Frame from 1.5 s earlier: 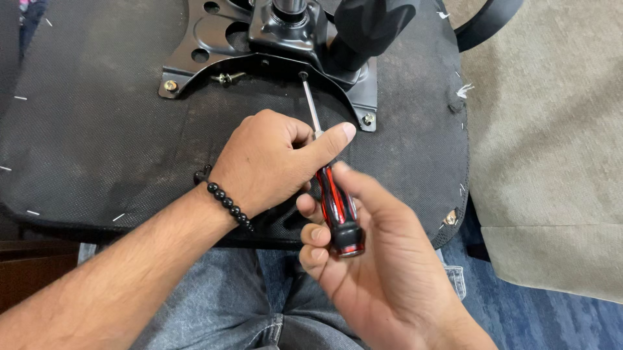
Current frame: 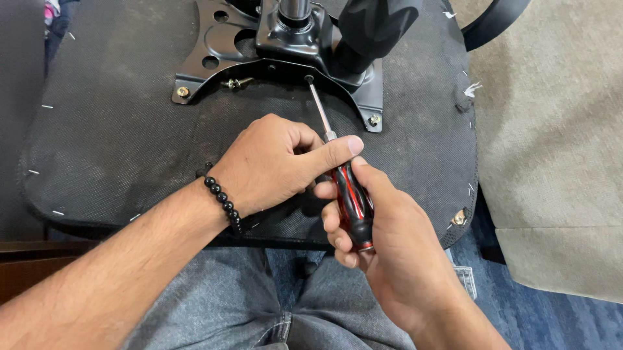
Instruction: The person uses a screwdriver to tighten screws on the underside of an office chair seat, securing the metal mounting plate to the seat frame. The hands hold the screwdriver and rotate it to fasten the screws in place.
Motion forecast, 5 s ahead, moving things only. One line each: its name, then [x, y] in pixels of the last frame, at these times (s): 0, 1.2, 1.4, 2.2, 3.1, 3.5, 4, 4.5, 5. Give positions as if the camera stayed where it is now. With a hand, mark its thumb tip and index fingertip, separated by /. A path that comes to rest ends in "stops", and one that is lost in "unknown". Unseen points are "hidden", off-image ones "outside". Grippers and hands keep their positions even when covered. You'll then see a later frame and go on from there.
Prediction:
red and black screwdriver: [342, 171] [345, 166] [342, 174] [342, 165] [325, 164] [336, 163] [337, 173] [342, 171] [337, 175]
left hand: [351, 147]/[320, 180] [352, 141]/[324, 182] [353, 147]/[330, 176] [353, 141]/[311, 173] [342, 127]/[314, 159] [351, 137]/[310, 174] [345, 143]/[314, 172] [356, 145]/[324, 182] [349, 145]/[326, 181]
right hand: [363, 159]/[320, 196] [365, 160]/[317, 187] [325, 188]/[345, 197] [342, 179]/[343, 186] [316, 191]/[337, 188] [335, 177]/[327, 191] [325, 188]/[331, 198] [343, 172]/[328, 205] [356, 168]/[325, 196]

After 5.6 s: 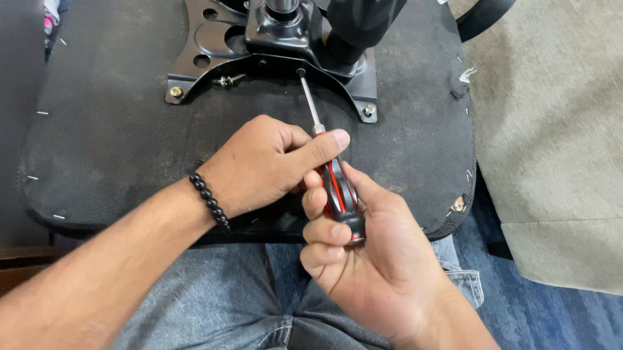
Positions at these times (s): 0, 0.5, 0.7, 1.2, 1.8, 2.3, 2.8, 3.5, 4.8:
left hand: [340, 140]/[314, 183] [342, 130]/[312, 168] [338, 125]/[320, 165] [340, 124]/[324, 169] [344, 122]/[320, 173] [347, 132]/[326, 175] [346, 136]/[326, 170] [344, 121]/[322, 168] [333, 109]/[312, 172]
right hand: [347, 169]/[320, 186] [351, 169]/[334, 187] [349, 155]/[316, 178] [346, 156]/[323, 181] [366, 161]/[332, 182] [345, 173]/[326, 185] [355, 181]/[322, 193] [364, 155]/[327, 198] [331, 152]/[303, 175]

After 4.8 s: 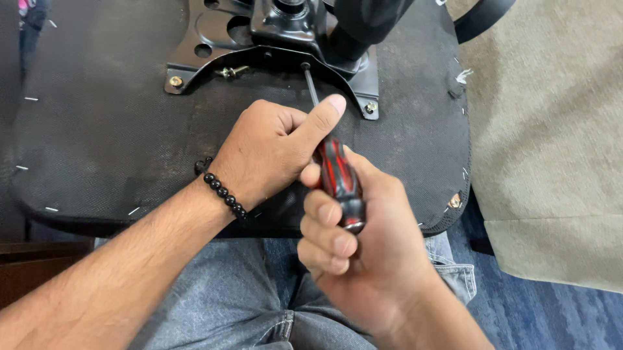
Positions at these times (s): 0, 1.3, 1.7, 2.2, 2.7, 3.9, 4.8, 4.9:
red and black screwdriver: [330, 154] [321, 162] [329, 159] stops
left hand: [338, 104]/[314, 167] [339, 122]/[313, 170] [345, 124]/[323, 170] [349, 121]/[328, 172] [350, 127]/[313, 172] [344, 123]/[311, 168] [346, 128]/[315, 167] [344, 127]/[310, 167]
right hand: [336, 147]/[309, 170] [340, 164]/[319, 192] [362, 160]/[317, 185] [359, 157]/[308, 193] [362, 171]/[328, 200] [346, 169]/[326, 187] [365, 173]/[333, 198] [344, 173]/[324, 189]

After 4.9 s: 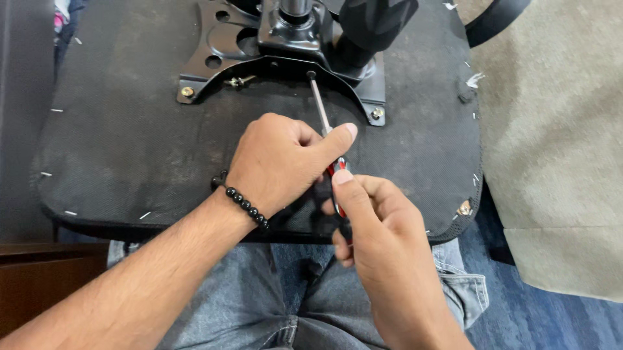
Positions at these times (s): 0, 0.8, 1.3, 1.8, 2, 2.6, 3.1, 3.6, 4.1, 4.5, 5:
right hand: [351, 178]/[331, 194] [358, 164]/[316, 197] [369, 156]/[322, 205] [368, 158]/[330, 191] [363, 168]/[320, 208] [363, 177]/[339, 210] [350, 182]/[341, 204] [350, 170]/[323, 211] [344, 171]/[315, 199] [323, 197]/[336, 193] [323, 185]/[323, 196]

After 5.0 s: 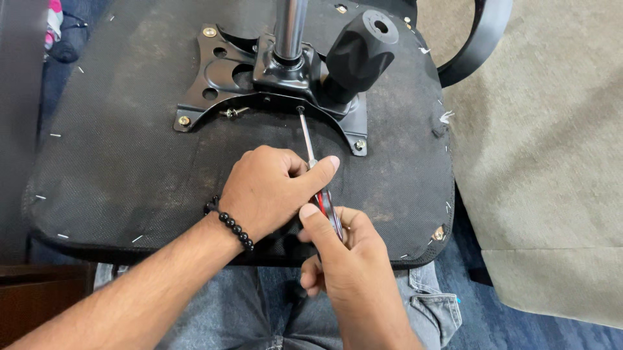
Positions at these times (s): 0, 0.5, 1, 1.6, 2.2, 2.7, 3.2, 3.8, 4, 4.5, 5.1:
right hand: [313, 208]/[313, 218] [309, 213]/[315, 223] [314, 207]/[304, 229] [336, 191]/[291, 223] [341, 192]/[303, 226] [336, 201]/[314, 234] [339, 209]/[321, 227] [343, 192]/[309, 217] [337, 202]/[314, 233] [319, 202]/[321, 222] [345, 202]/[308, 225]

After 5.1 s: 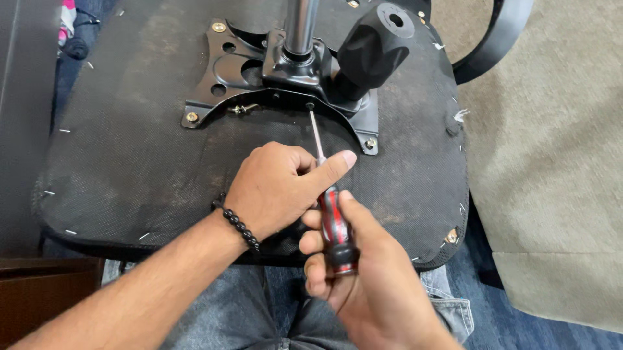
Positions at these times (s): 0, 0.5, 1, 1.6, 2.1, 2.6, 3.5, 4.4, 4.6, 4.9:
red and black screwdriver: [329, 195] [331, 201] [331, 206] [326, 202] [328, 187] [326, 198] [336, 195] [339, 197] [336, 195] [343, 183]
left hand: [346, 163]/[311, 199] [347, 164]/[315, 194] [342, 176]/[315, 197] [335, 173]/[313, 193] [334, 154]/[319, 191] [340, 164]/[307, 191] [345, 173]/[326, 204] [345, 172]/[320, 201] [349, 168]/[315, 203] [335, 143]/[323, 173]
right hand: [353, 201]/[315, 224] [352, 193]/[318, 226] [335, 203]/[321, 234] [325, 198]/[316, 233] [343, 185]/[309, 201] [330, 207]/[326, 230] [352, 190]/[316, 213] [327, 203]/[347, 203] [322, 206]/[346, 209] [367, 178]/[342, 201]

